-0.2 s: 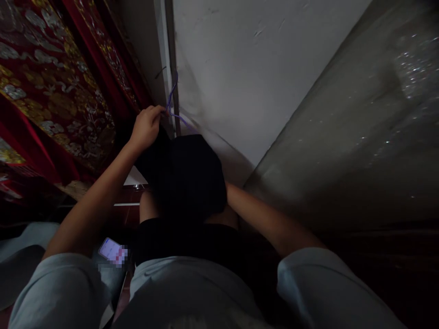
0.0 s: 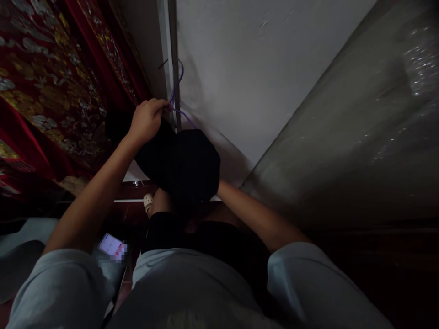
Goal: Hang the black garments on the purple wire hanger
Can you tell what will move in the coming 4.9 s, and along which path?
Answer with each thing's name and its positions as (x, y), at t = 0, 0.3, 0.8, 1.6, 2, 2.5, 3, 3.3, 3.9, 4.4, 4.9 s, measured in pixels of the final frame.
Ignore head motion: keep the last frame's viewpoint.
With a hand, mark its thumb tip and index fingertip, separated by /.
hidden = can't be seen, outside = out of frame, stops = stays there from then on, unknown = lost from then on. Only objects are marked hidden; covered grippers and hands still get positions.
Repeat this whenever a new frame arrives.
black garment: (182, 168) (197, 167) (187, 162) (147, 202) (157, 184) (185, 142) (189, 155) (179, 161) (181, 161) (183, 162) (179, 162)
purple wire hanger: (172, 110) (177, 106) (180, 104) (137, 141) (111, 142) (163, 75) (171, 109) (164, 114) stops
left hand: (162, 109)/(170, 110) (168, 110)/(177, 112) (142, 136)/(141, 142) (141, 151)/(144, 146) (108, 142)/(111, 147) (164, 179)/(173, 165) (185, 197)/(177, 204) (176, 204)/(171, 202) (183, 208)/(181, 207) (184, 207)/(183, 207) (191, 205)/(192, 207)

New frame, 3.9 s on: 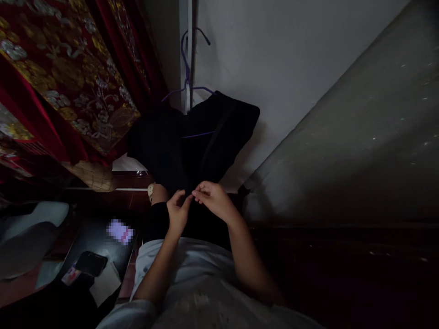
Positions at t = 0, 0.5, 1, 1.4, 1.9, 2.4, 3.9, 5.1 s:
black garment: (192, 148) (195, 148) (191, 147) (194, 154) (191, 134) (200, 160) (195, 159) (205, 150)
left hand: (193, 196)/(191, 195) (194, 194)/(193, 195) (201, 194)/(201, 195) (193, 134)/(190, 119) (112, 118)/(122, 114) (160, 164)/(168, 162) (148, 152)/(148, 156) (156, 116)/(162, 111)
right hand: (191, 192)/(194, 194) (194, 192)/(195, 199) (208, 87)/(207, 110) (199, 104)/(206, 121) (188, 153)/(192, 161) (202, 174)/(203, 182) (224, 127)/(237, 133) (279, 104)/(270, 98)

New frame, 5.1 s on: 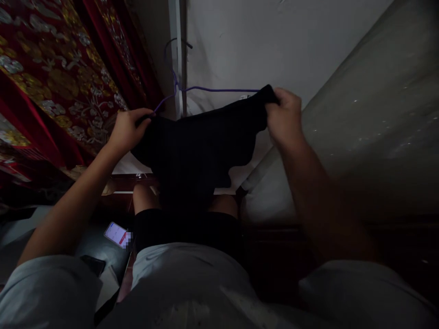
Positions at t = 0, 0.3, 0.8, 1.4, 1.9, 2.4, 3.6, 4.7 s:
black garment: (198, 154) (192, 158) (201, 150) (197, 153) (170, 171) (146, 212) (191, 148) (192, 147)
purple wire hanger: (178, 90) (170, 91) (174, 92) (176, 92) (136, 105) (151, 148) (186, 91) (186, 91)
left hand: (149, 121)/(155, 117) (141, 109)/(139, 111) (166, 99)/(165, 107) (144, 104)/(145, 115) (148, 92)/(152, 101) (193, 150)/(191, 141) (193, 185)/(190, 188) (182, 190)/(185, 188)
right hand: (267, 108)/(258, 103) (249, 124)/(256, 131) unknown

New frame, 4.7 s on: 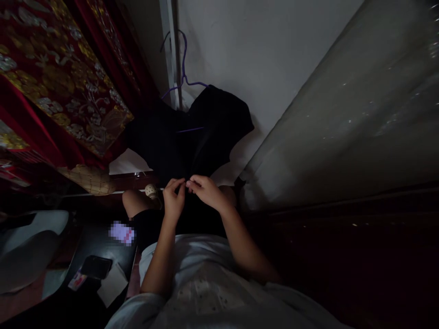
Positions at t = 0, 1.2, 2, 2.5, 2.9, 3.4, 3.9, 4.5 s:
black garment: (191, 140) (194, 145) (192, 134) (183, 131) (201, 148) (187, 172) (205, 169) (195, 161)
left hand: (183, 183)/(187, 181) (193, 119)/(188, 125) (194, 108)/(190, 111) unknown
right hand: (187, 183)/(188, 190) (189, 118)/(193, 132) (190, 103)/(193, 121) (189, 151)/(192, 160) (217, 157)/(217, 165) (187, 180)/(190, 166) (199, 144)/(209, 137) unknown

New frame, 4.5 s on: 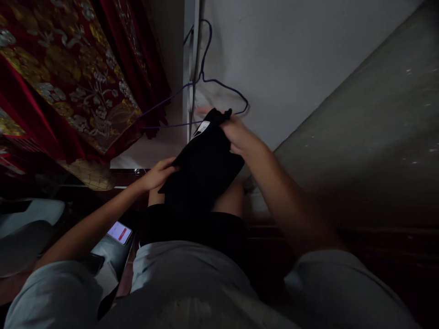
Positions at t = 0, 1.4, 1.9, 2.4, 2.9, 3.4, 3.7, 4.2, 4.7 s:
black garment: (202, 166) (196, 166) (207, 158) (215, 150) (234, 120) (168, 189) (173, 159) (203, 123) (197, 142)
purple wire hanger: (201, 89) (209, 85) (195, 80) (199, 78) (255, 1) (156, 150) (139, 102) (184, 45) (192, 79)
left hand: (179, 168)/(182, 170) (177, 107)/(180, 107) (155, 103)/(163, 103) (168, 104)/(172, 102) (190, 69)/(195, 55) (167, 159)/(162, 166) (146, 106)/(140, 113) (180, 147)/(192, 132) (190, 180)/(186, 174)

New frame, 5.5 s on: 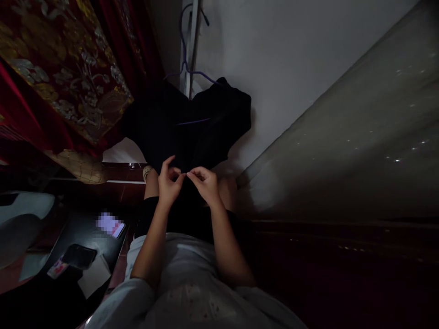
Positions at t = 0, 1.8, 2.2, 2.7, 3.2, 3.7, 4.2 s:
black garment: (189, 133) (192, 128) (185, 179) (183, 179) (177, 187) (173, 182) (189, 166)
left hand: (186, 173)/(175, 157) (142, 157)/(145, 163) (162, 153)/(161, 155) (176, 163)/(178, 163) (166, 169)/(167, 170) (166, 162)/(170, 161) (152, 175)/(145, 181)
right hand: (188, 172)/(190, 174) (187, 155)/(191, 162) (205, 165)/(206, 171) (178, 177)/(182, 161) (178, 176)/(184, 160) (173, 174)/(170, 169) unknown

